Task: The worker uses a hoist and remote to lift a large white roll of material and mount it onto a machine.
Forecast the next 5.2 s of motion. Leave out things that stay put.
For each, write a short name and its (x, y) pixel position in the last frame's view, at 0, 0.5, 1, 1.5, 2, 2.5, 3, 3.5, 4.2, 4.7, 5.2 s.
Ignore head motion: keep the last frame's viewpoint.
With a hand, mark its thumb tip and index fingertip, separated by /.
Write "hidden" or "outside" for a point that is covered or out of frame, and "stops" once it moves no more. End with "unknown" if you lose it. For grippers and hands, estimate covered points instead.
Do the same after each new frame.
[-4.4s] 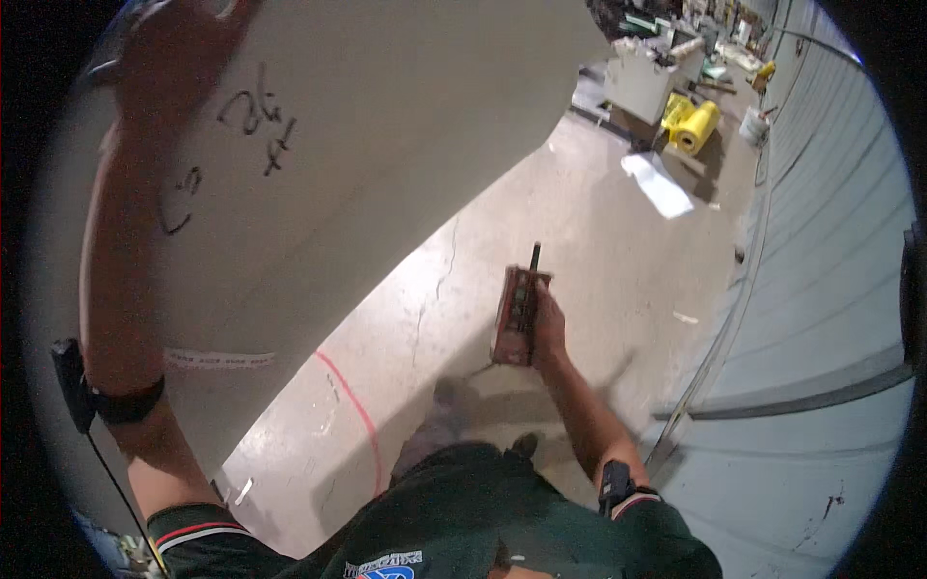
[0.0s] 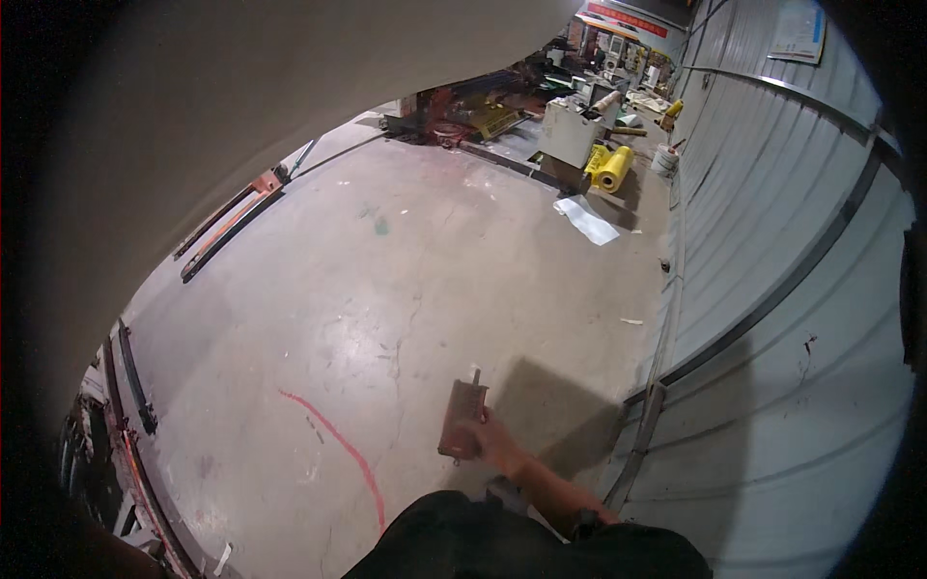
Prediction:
large white material roll: hidden hidden (278, 43) (399, 9) (490, 12) (528, 24) (555, 25) (571, 27) (574, 27) (581, 29) (594, 28)
red hoist remote control: (463, 420) (475, 437) (491, 434) (538, 387) (576, 345) (588, 306) (584, 240) (588, 243) (593, 244) (607, 235) (635, 216)
right hand: (459, 430)/(465, 410) (471, 439)/(476, 424) (492, 436)/(495, 423) (533, 388)/(532, 380) (575, 344)/(576, 337) (585, 304)/(586, 303) (583, 239)/(585, 238) (587, 241)/(589, 242) (591, 242)/(595, 241) (608, 234)/(609, 234) (633, 213)/(635, 215)

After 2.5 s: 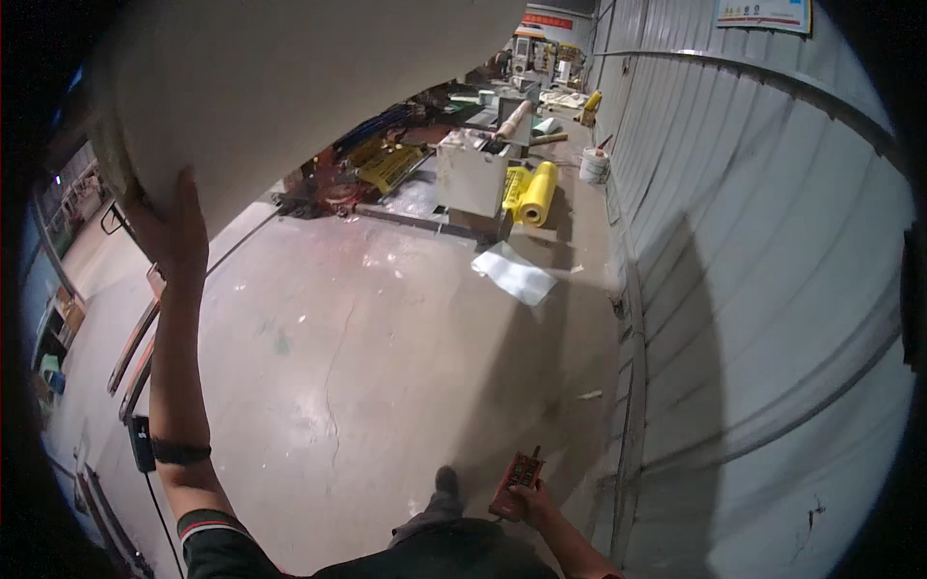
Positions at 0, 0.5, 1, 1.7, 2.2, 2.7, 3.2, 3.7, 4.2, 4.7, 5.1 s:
large white material roll: (275, 80) (346, 50) (393, 39) (411, 36) (442, 37) (475, 30) (493, 36) (512, 43) (530, 39) (539, 44) (540, 44)
red hoist remote control: (517, 486) (500, 393) (508, 390) (517, 381) (538, 353) (577, 299) (585, 264) (592, 227) (592, 221) (605, 196) (604, 192)
left hand: (187, 160)/(141, 164) (292, 105)/(238, 101) (352, 72)/(306, 60) (400, 54)/(370, 37) (428, 49)/(402, 34) (451, 54)/(431, 43) (487, 55)/(475, 47) (513, 59)/(506, 51) (528, 59)/(524, 52) stops
right hand: (513, 488)/(515, 479) (498, 395)/(503, 383) (505, 392)/(510, 382) (513, 383)/(520, 373) (538, 352)/(542, 347) (573, 297)/(577, 295) (584, 262)/(585, 262) (591, 225)/(593, 226) (592, 220)/(592, 220) (605, 194)/(605, 195) (603, 191)/(601, 192)

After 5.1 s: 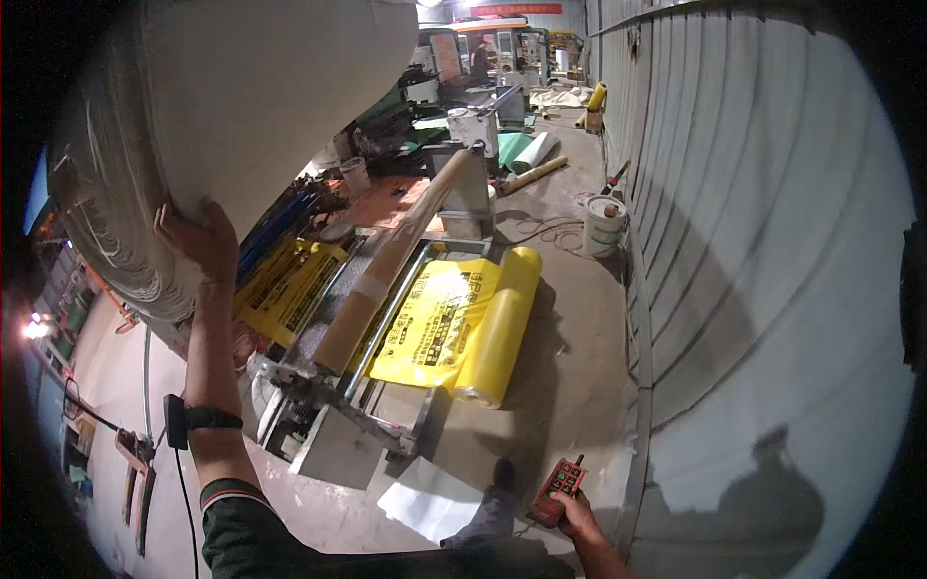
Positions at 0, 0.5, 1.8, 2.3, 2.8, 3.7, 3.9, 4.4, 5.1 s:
large white material roll: (217, 123) (263, 93) (423, 61) (461, 45) (484, 57) (492, 41) (495, 42) (495, 45) (506, 55)
red hoist remote control: (558, 492) (557, 419) (593, 289) (595, 250) (584, 194) (577, 178) (578, 173) (570, 154) (552, 143)
left hand: (206, 195)/(171, 197) (248, 155)/(217, 156) (384, 78)/(366, 70) (458, 63)/(441, 55) (475, 60)/(465, 50) (490, 58)/(475, 53) (492, 59)/(479, 52) (494, 57)/(484, 51) (503, 57)/(497, 47)
right hand: (556, 493)/(555, 484) (554, 419)/(557, 411) (591, 286)/(590, 286) (593, 249)/(592, 249) (584, 193)/(581, 194) (577, 177)/(575, 179) (578, 172)/(576, 174) (570, 152)/(568, 155) (551, 141)/(550, 145)

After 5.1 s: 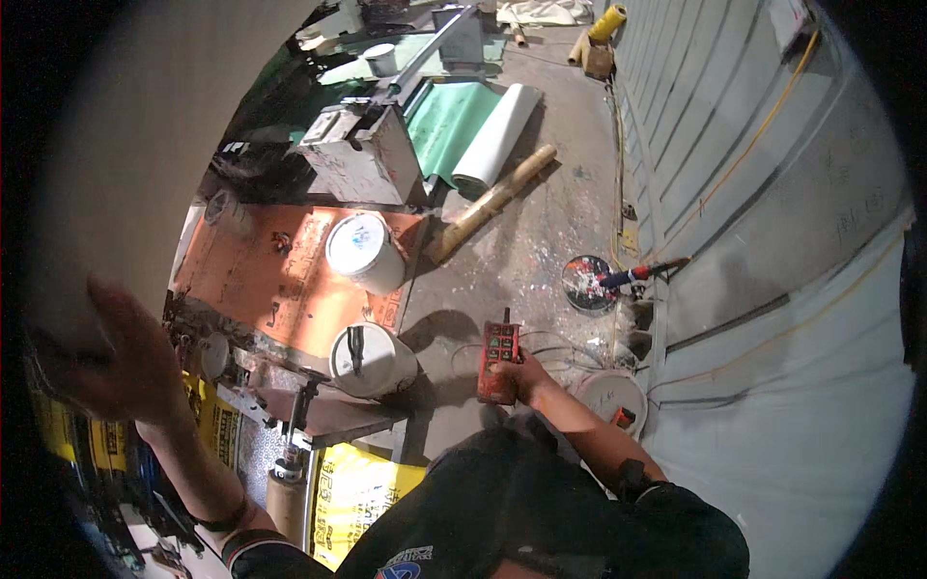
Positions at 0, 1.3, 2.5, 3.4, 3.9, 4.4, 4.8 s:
large white material roll: (145, 166) outside outside outside outside outside outside
red hoist remote control: (498, 362) (548, 204) (562, 107) (589, 78) (584, 65) (573, 39) (573, 44)
right hand: (494, 367)/(495, 350) (545, 206)/(546, 202) (562, 105)/(563, 105) (589, 77)/(587, 77) (583, 64)/(581, 64) (573, 38)/(571, 40) (572, 42)/(571, 45)

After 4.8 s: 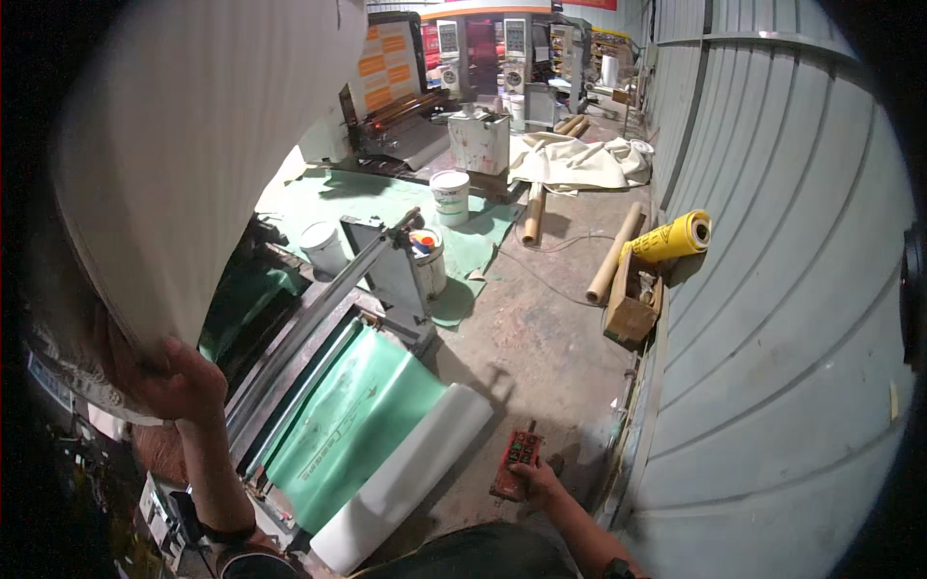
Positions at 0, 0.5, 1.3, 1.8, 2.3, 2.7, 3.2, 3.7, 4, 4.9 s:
large white material roll: (188, 174) (350, 67) (448, 46) (482, 46) (514, 37) (528, 33) (552, 43) (562, 55) (553, 58) (565, 47)
red hoist remote control: (517, 465) (559, 380) (566, 292) (557, 252) (565, 246) (579, 231) (591, 231) (594, 216) (589, 196) (597, 161)
left hand: (165, 340)/(110, 313) (314, 174)/(264, 155) (453, 112)/(420, 89) (496, 93)/(474, 72) (529, 79)/(512, 60) (541, 76)/(531, 60) (555, 67)/(555, 49) (573, 65)/(568, 48) (572, 60)/(572, 48) (580, 58)/(579, 49)
right hand: (512, 465)/(516, 455) (556, 382)/(558, 371) (566, 292)/(565, 289) (558, 248)/(553, 251) (565, 245)/(560, 246) (579, 227)/(574, 229) (590, 228)/(587, 229) (594, 211)/(591, 215) (589, 193)/(587, 198) (596, 158)/(596, 161)

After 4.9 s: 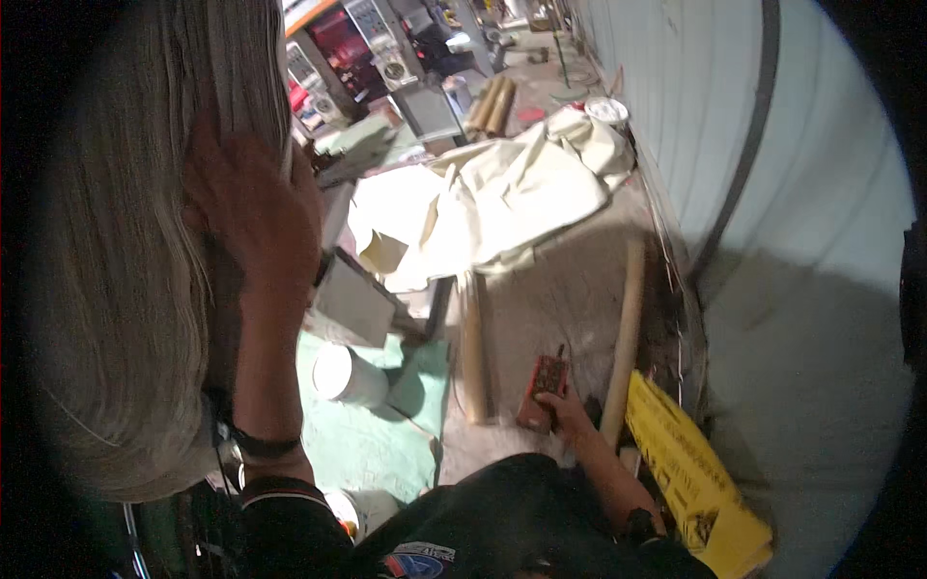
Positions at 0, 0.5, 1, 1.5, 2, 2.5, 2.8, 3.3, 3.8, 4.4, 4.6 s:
large white material roll: (159, 239) (220, 40) (300, 6) (351, 8) (363, 12) outside (389, 7) (390, 26) (311, 80) (321, 78) (332, 55)
red hoist remote control: (543, 392) (558, 311) (507, 215) (496, 176) (499, 141) (506, 138) (507, 126) (515, 123) (509, 101) (512, 88) (516, 88)
left hand: (288, 154)/(239, 137) (359, 110)/(337, 90) (374, 86)/(359, 49) (402, 66)/(386, 29) (409, 58)/(406, 38) (430, 38)/(422, 19) (417, 39)/(401, 24) (388, 39)/(367, 43) (295, 108)/(291, 90) (309, 120)/(298, 109) (302, 117)/(294, 104)
right hand: (539, 397)/(543, 380) (552, 309)/(553, 298) (507, 216)/(504, 211) (495, 178)/(491, 175) (500, 140)/(492, 141) (508, 134)/(494, 136) (509, 123)/(501, 126) (515, 120)/(509, 122) (511, 95)/(505, 100) (511, 79)/(507, 87) (515, 79)/(511, 85)

